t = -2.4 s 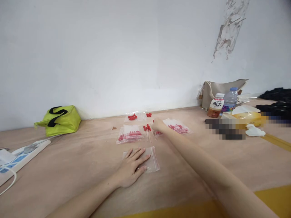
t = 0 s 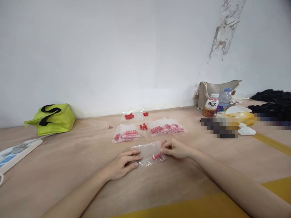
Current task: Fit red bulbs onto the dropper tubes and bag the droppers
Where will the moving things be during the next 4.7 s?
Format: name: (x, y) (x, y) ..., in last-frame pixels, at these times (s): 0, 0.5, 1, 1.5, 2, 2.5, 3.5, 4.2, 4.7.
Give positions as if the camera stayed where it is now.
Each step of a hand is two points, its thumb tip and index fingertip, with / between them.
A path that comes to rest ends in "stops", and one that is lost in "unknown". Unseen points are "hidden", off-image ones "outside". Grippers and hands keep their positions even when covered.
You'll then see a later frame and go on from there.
dropper with red bulb: hidden (144, 128) (149, 122) (172, 137) (162, 149) (151, 151) stops
dropper with red bulb: hidden hidden hidden hidden hidden hidden (144, 131) (172, 136) (167, 142)
right hand: (161, 149)/(167, 156) (144, 127)/(146, 126) (149, 123)/(149, 119) (171, 134)/(176, 130) (164, 150)/(166, 147) (161, 150)/(160, 154) (146, 127)/(146, 122) (168, 136)/(173, 130) (167, 141)/(169, 138)

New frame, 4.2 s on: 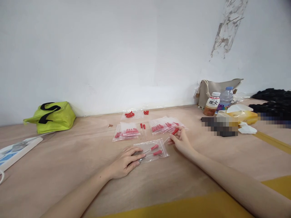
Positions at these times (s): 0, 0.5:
dropper with red bulb: (173, 134) (168, 140)
right hand: (169, 134)/(174, 128) (169, 139)/(170, 136)

